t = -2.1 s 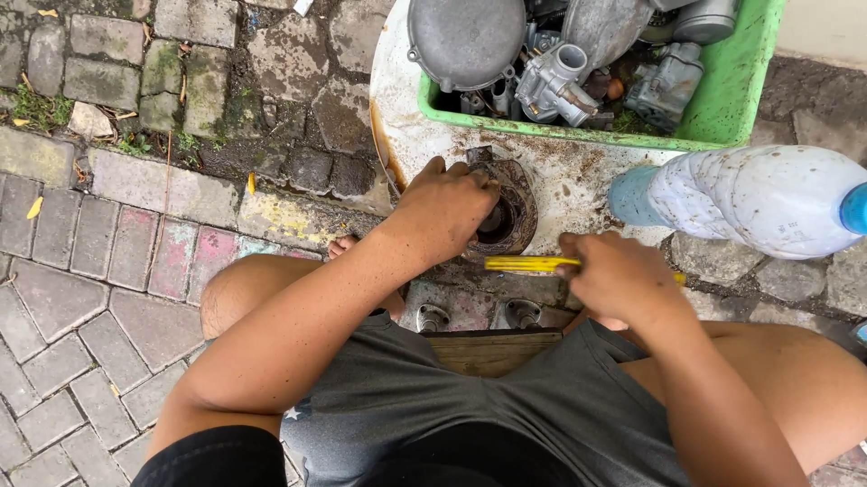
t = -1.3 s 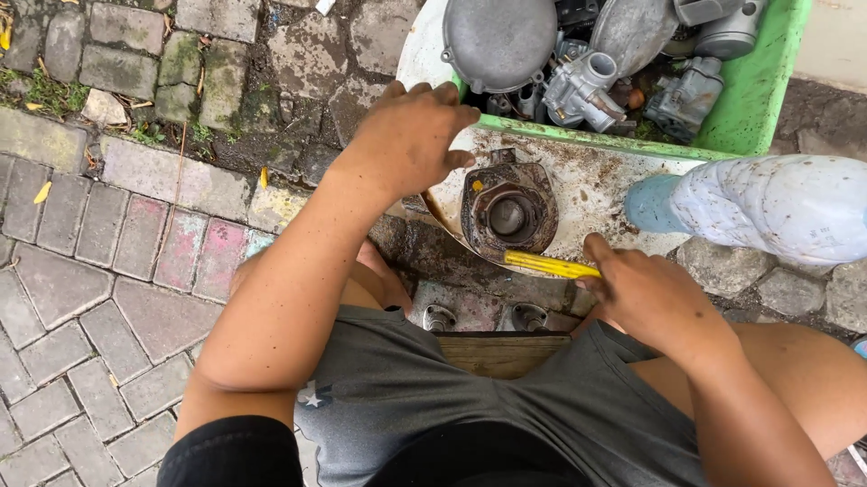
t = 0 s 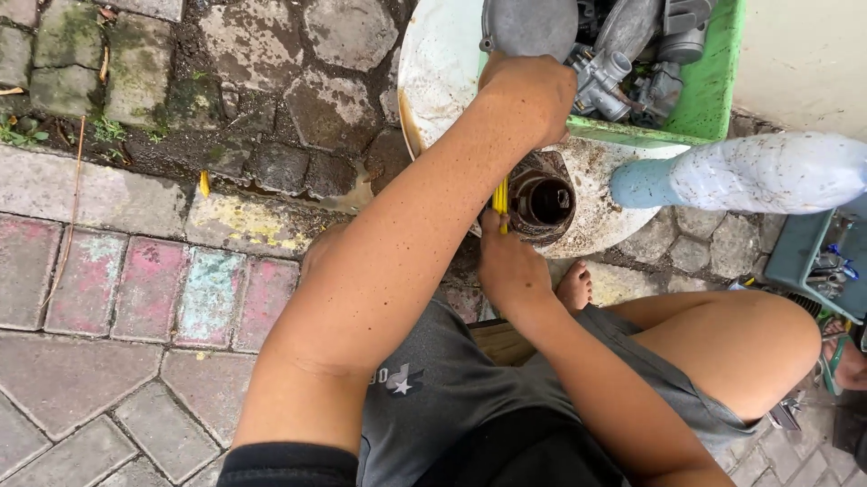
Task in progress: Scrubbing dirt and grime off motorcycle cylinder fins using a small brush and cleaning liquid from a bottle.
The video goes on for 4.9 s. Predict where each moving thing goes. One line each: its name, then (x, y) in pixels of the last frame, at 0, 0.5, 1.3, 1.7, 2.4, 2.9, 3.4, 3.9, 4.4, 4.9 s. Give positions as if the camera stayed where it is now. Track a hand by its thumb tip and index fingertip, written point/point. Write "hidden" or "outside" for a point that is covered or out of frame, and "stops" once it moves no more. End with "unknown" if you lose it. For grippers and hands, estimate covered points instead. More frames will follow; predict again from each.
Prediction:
yellow wire brush: (503, 216) (588, 268) (585, 246) (624, 215) (572, 163) (583, 158) (599, 195) (588, 274) (696, 249) (707, 252)
left hand: (559, 134)/(548, 111) (559, 151)/(542, 135) (571, 181)/(562, 140) (566, 156)/(559, 125) (523, 122)/(509, 103) (508, 127)/(494, 111) (515, 131)/(497, 109) (576, 216)/(586, 151) (616, 228)/(606, 195) (627, 194)/(606, 165)
right hand: (501, 258)/(492, 230) (594, 292)/(596, 268) (580, 283)/(585, 248) (639, 230)/(621, 220) (591, 166)/(561, 175) (604, 172)/(563, 156) (611, 219)/(593, 190) (593, 299)/(584, 272) (721, 263)/(691, 236) (740, 271)/(708, 244)

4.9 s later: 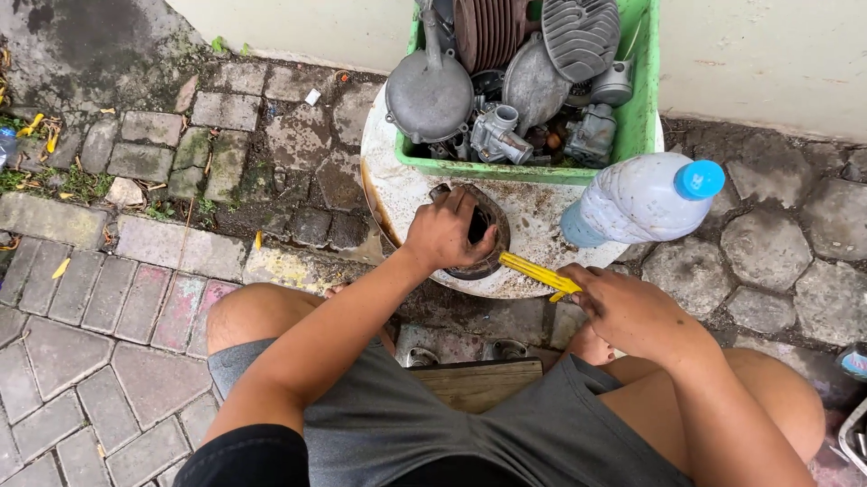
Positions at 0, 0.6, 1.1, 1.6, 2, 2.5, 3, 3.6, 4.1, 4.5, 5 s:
yellow wire brush: (558, 283) (521, 253) (509, 247) (528, 248) (506, 245) (514, 213) (490, 228) (514, 208) (495, 243) (491, 240) (486, 253)
dirty finned motorcycle cylinder: (473, 233) (474, 228) (473, 223) (493, 232) (483, 228) (479, 218) (480, 216) (477, 219) (467, 234) (463, 233) (458, 240)
left hand: (492, 229)/(473, 205) (475, 200)/(458, 187) (461, 204)/(446, 194) (461, 195)/(461, 203) (446, 186)/(443, 217) (445, 187)/(444, 217) (447, 185)/(444, 217) (444, 179)/(437, 210) (451, 185)/(433, 209) (447, 180)/(427, 210) (442, 190)/(422, 218)
right hand: (585, 302)/(568, 275) (499, 277)/(515, 276) (471, 263)/(500, 252) (498, 268)/(528, 239) (481, 260)/(507, 243) (494, 239)/(523, 218) (501, 256)/(504, 236) (517, 227)/(519, 203) (515, 262)/(503, 251) (517, 268)/(501, 251) (513, 274)/(497, 257)

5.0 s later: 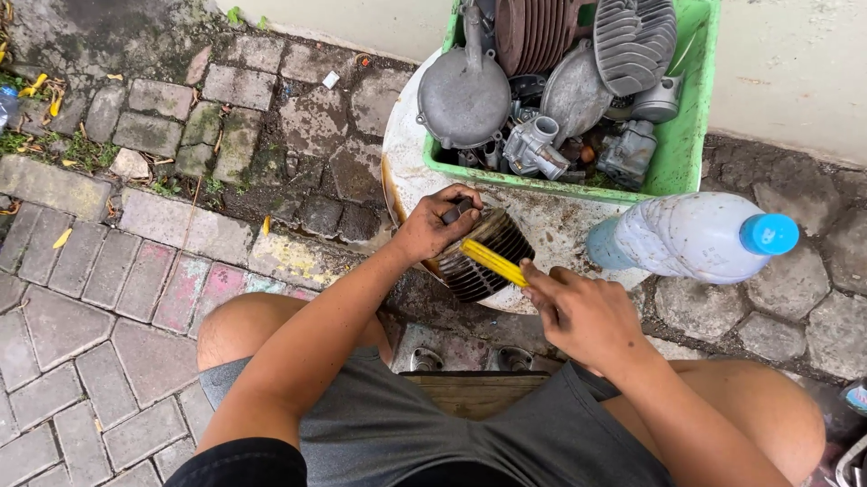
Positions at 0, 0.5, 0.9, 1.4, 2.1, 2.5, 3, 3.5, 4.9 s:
yellow wire brush: (519, 277) (527, 277) (521, 271) (532, 250) (532, 256) (542, 247) (549, 245) (547, 244) (522, 251)
dirty finned motorcycle cylinder: (484, 254) (478, 262) (473, 256) (473, 246) (481, 243) (487, 241) (492, 242) (488, 242) (459, 252)
left hand: (478, 208)/(454, 235) (476, 219)/(451, 247) (473, 204)/(450, 232) (472, 190)/(447, 223) (478, 183)/(454, 216) (480, 183)/(459, 217) (486, 181)/(465, 217) (482, 181)/(463, 217) (454, 198)/(443, 229)
right hand: (547, 303)/(530, 282) (547, 298)/(535, 276) (541, 296)/(532, 277) (548, 285)/(539, 255) (554, 289)/(543, 262) (564, 285)/(555, 257) (570, 279)/(563, 250) (561, 275)/(554, 250) (531, 272)/(531, 254)

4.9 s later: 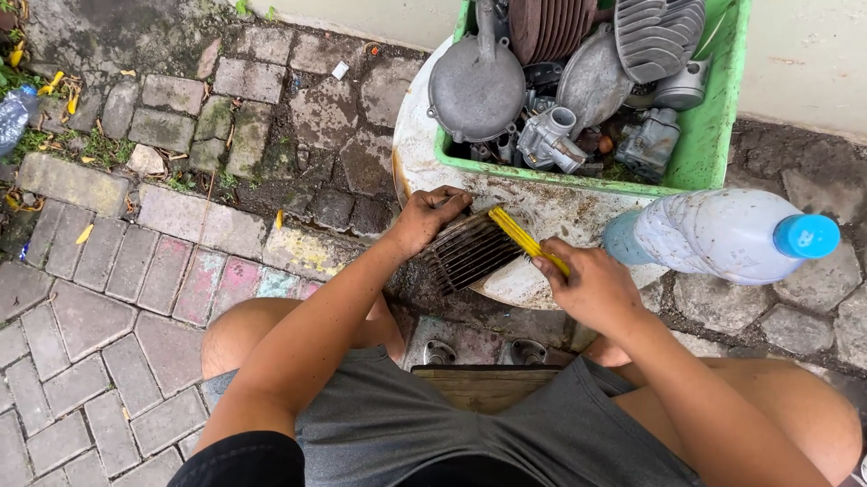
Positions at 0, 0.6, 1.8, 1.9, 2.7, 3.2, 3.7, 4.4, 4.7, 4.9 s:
yellow wire brush: (535, 249) (540, 239) (517, 282) (520, 279) (495, 308) (526, 284) (533, 271) (528, 271) (526, 269) (510, 286)
dirty finned motorcycle cylinder: (470, 249) (466, 243) (481, 261) (481, 262) (487, 274) (491, 270) (481, 269) (478, 268) stops
left hand: (465, 194)/(453, 226) (455, 187)/(456, 213) (473, 204)/(455, 236) (474, 205)/(456, 237) (490, 225)/(455, 247) (478, 214)/(452, 247) (472, 208)/(443, 242) (468, 206)/(441, 239) stops
right hand: (544, 270)/(545, 252) (547, 258)/(546, 253) (531, 307)/(529, 284) (535, 303)/(536, 286) (509, 340)/(508, 319) (537, 313)/(539, 296) (552, 307)/(548, 289) (542, 303)/(540, 289) (547, 310)/(539, 288) (534, 323)/(522, 296)

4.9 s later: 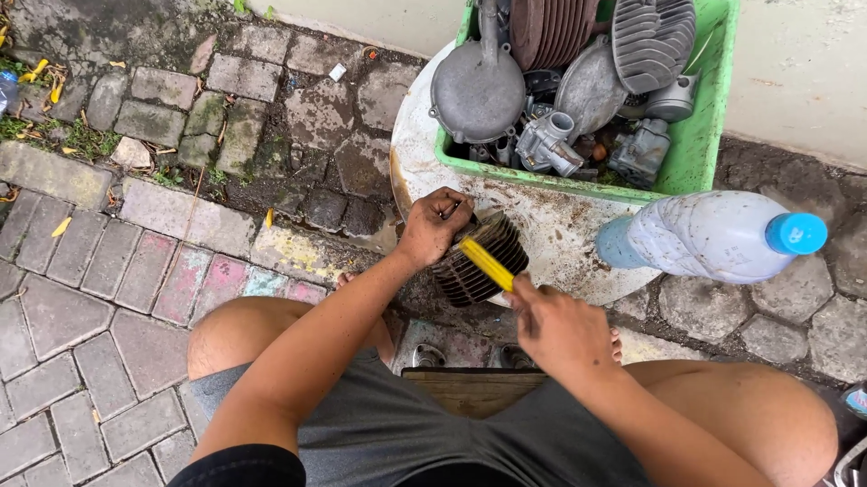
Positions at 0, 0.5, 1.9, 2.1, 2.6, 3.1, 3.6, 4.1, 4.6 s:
yellow wire brush: (509, 283) (496, 286) (519, 253) (533, 241) (534, 247) (533, 250) (519, 257) (511, 253) (518, 246)
dirty finned motorcycle cylinder: (480, 258) (479, 256) (456, 244) (460, 246) (469, 256) (467, 259) (463, 262) (462, 258) (463, 254)
left hand: (470, 202)/(438, 231) (464, 199)/(437, 232) (443, 189)/(433, 226) (444, 198)/(430, 230) (457, 203)/(434, 236) (454, 212)/(432, 237) (451, 210)/(429, 240) (449, 201)/(442, 233) (450, 202)/(438, 232)
right hand: (532, 320)/(520, 293) (513, 321)/(505, 298) (530, 270)/(531, 255) (540, 257)/(540, 247) (540, 267)/(538, 254) (535, 269)/(538, 273) (525, 273)/(526, 267) (516, 271)/(519, 262) (522, 267)/(521, 250)

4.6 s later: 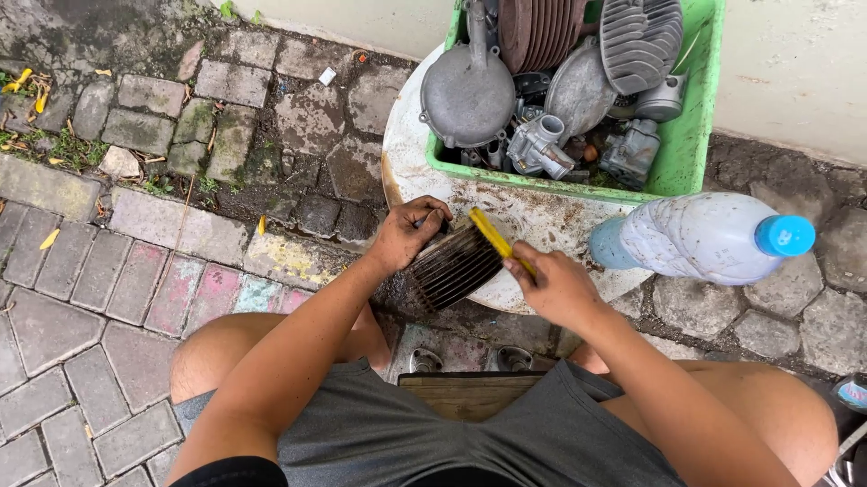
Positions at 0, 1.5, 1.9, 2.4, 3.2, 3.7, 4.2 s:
yellow wire brush: (508, 253) hidden hidden hidden hidden (542, 255) (542, 255)
dirty finned motorcycle cylinder: (454, 262) (474, 283) (476, 291) (469, 275) (469, 270) (490, 258) (508, 279)
left hand: (439, 211)/(428, 241) (476, 229)/(447, 253) (479, 235)/(450, 258) (468, 212)/(448, 234) (480, 274)/(456, 216) (477, 299)/(471, 204) (534, 290)/(528, 198)
right hand: (513, 274)/(512, 257) (513, 310)/(485, 250) (516, 307)/(486, 260) (501, 299)/(462, 252) (527, 293)/(477, 238) (737, 305)/(864, 236) (589, 264)/(633, 229)

